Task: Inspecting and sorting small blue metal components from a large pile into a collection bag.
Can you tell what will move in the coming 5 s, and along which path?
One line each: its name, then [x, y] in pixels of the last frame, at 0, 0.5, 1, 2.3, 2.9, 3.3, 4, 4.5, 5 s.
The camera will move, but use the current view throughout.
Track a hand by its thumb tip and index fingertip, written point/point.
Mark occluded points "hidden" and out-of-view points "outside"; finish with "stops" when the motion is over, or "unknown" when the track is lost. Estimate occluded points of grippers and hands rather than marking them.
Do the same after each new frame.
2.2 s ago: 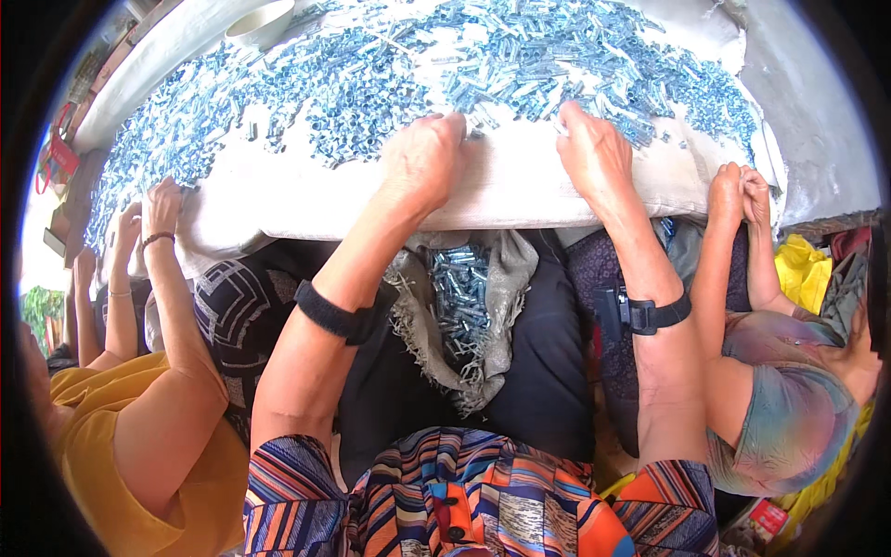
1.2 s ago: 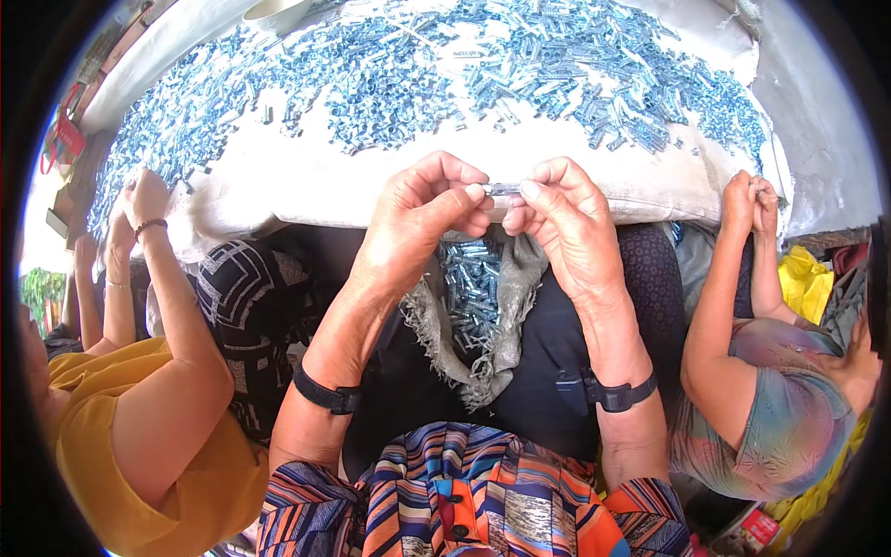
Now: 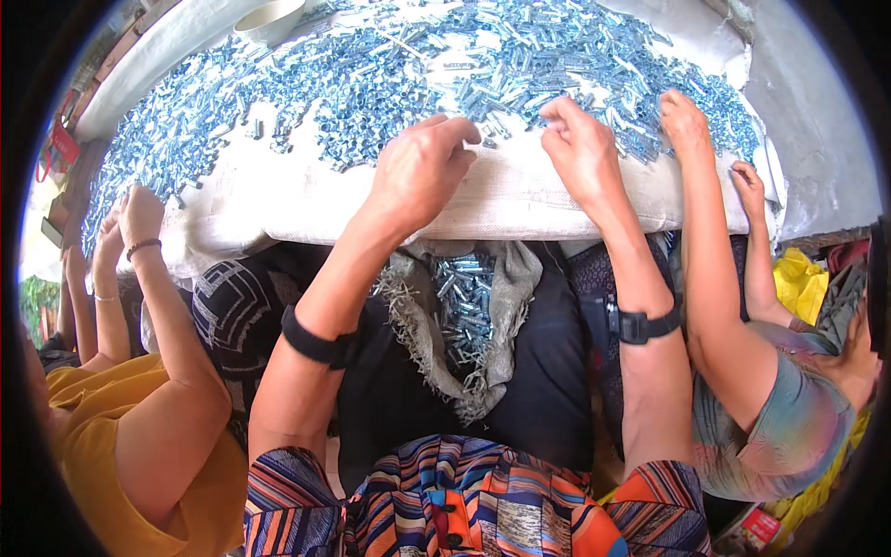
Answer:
blue metal sleeve: hidden [552, 108] [499, 183] hidden hidden hidden hidden hidden hidden
blue metal sleeve: hidden hidden hidden hidden hidden [508, 142] [479, 218] [497, 238] [488, 246]
small metal plug: hidden hidden hidden hidden hidden [437, 150] [462, 217] [456, 231] [470, 248]
left hand: [466, 155]/[470, 142] [473, 139]/[476, 131] [471, 187]/[473, 181] [444, 203]/[437, 196] [459, 133]/[437, 130] [430, 153]/[441, 147] [451, 216]/[457, 209] [443, 231]/[449, 223] [457, 246]/[463, 242]
right hand: [547, 130]/[548, 117] [551, 118]/[548, 108] [533, 181]/[523, 173] [504, 252]/[490, 255] [499, 106]/[497, 98] [515, 137]/[506, 129] [505, 215]/[503, 206] [517, 228]/[509, 222] [519, 238]/[508, 237]

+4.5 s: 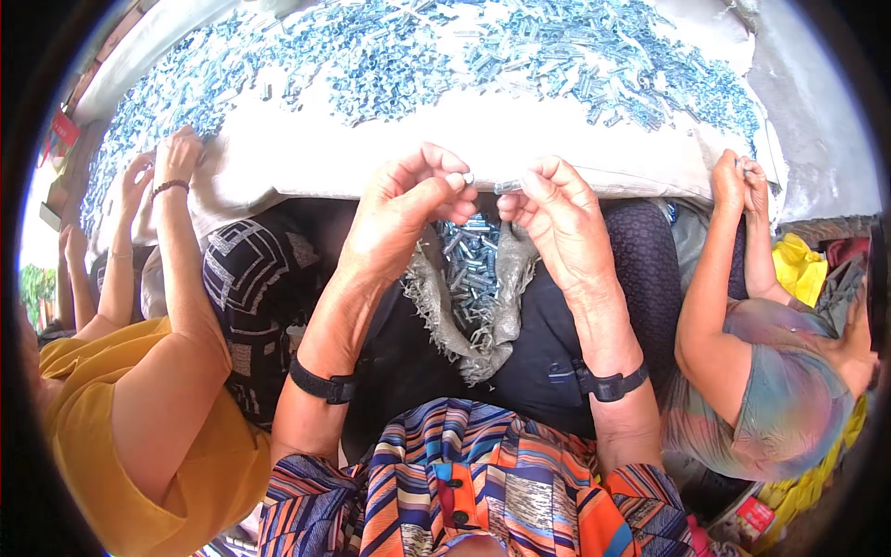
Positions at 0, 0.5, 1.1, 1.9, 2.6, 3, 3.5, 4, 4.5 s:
blue metal sleeve: [508, 187] [500, 192] [483, 215] [475, 236] [473, 266] [470, 281] [474, 283] [465, 288] [465, 277]
small metal plug: [468, 178] [482, 193] [472, 217] [467, 231] hidden hidden hidden hidden hidden
left hand: [455, 177]/[461, 170] [470, 190]/[476, 187] [464, 215]/[472, 211] [454, 226]/[462, 220] [454, 264]/[456, 258] [451, 279]/[455, 275] [452, 276]/[455, 280] [447, 282]/[458, 278] [441, 273]/[450, 268]
right hand: [528, 177]/[519, 172] [530, 185]/[519, 184] [490, 221]/[495, 190] [484, 247]/[492, 226] [496, 256]/[496, 259] [495, 269]/[493, 277] [494, 276]/[495, 284] [486, 276]/[482, 274] [489, 270]/[476, 295]

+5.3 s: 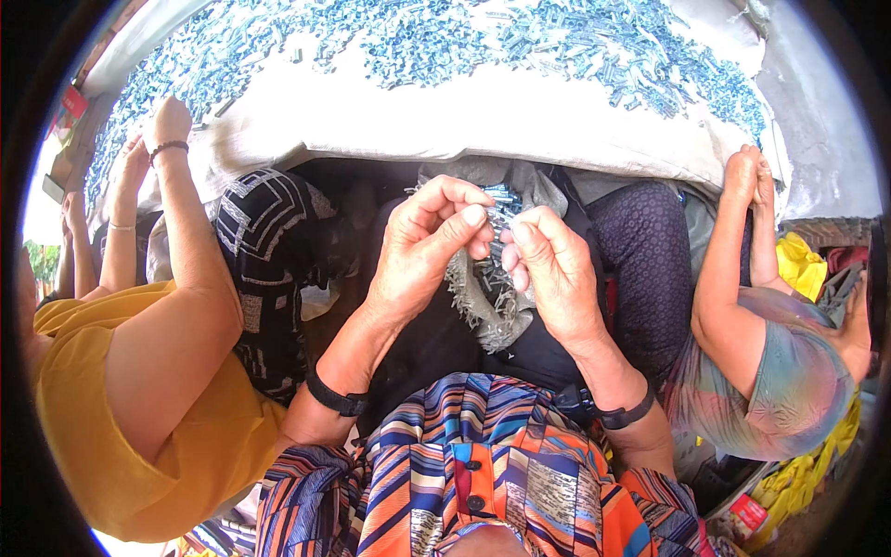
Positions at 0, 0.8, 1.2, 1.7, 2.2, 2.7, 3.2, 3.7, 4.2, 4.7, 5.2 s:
blue metal sleeve: [510, 226] [511, 238] [498, 236] [501, 242] [520, 250] [494, 251] [493, 261] [490, 265] [489, 258] [485, 268] [481, 262]
left hand: [477, 211]/[488, 204] [483, 226]/[490, 224] [480, 236]/[486, 230] [478, 242]/[479, 231] [462, 254]/[468, 245] [471, 248]/[475, 242] [476, 265]/[478, 259] [470, 264]/[470, 256] [466, 259]/[466, 251] [462, 268]/[467, 264] [460, 256]/[467, 253]
right hand: [520, 227]/[508, 244] [514, 235]/[511, 242] [520, 244]/[502, 251] [517, 247]/[517, 243] [532, 250]/[531, 243] [514, 258]/[511, 257] [512, 269]/[511, 265] [514, 269]/[509, 267] [513, 266]/[509, 264] [500, 276]/[502, 271] [507, 256]/[498, 265]

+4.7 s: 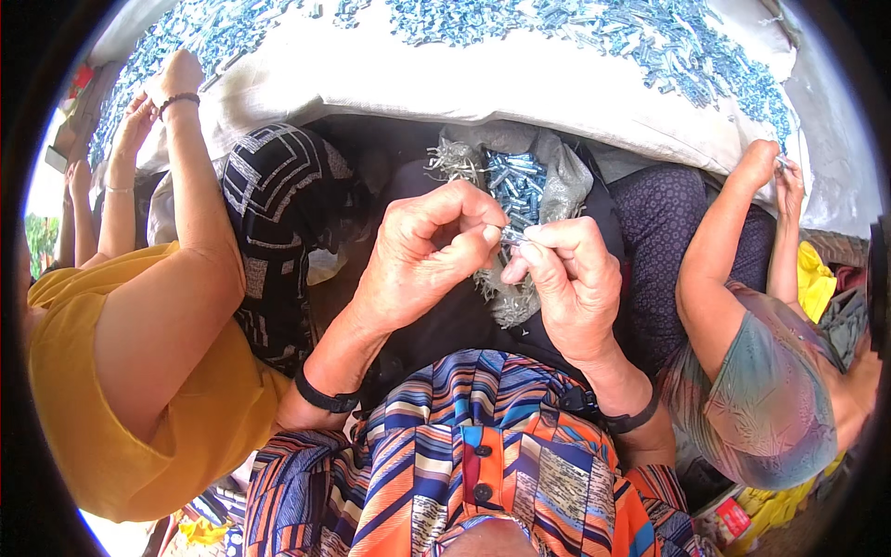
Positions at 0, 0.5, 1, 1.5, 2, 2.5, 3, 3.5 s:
blue metal sleeve: [512, 237] [509, 231] [509, 228] [506, 219] [505, 176] [456, 86] [421, 106] [423, 101]
left hand: [488, 235]/[493, 231] [488, 222]/[495, 220] [481, 205]/[484, 213] [477, 200]/[481, 204] [489, 153]/[490, 167] [450, 89]/[465, 80] [424, 111]/[438, 113] [425, 114]/[424, 111]
right hand: [528, 247]/[530, 241] [537, 226]/[526, 235] [525, 229]/[506, 228] [534, 221]/[518, 217] [526, 178]/[514, 177] [494, 78]/[486, 80] outside outside

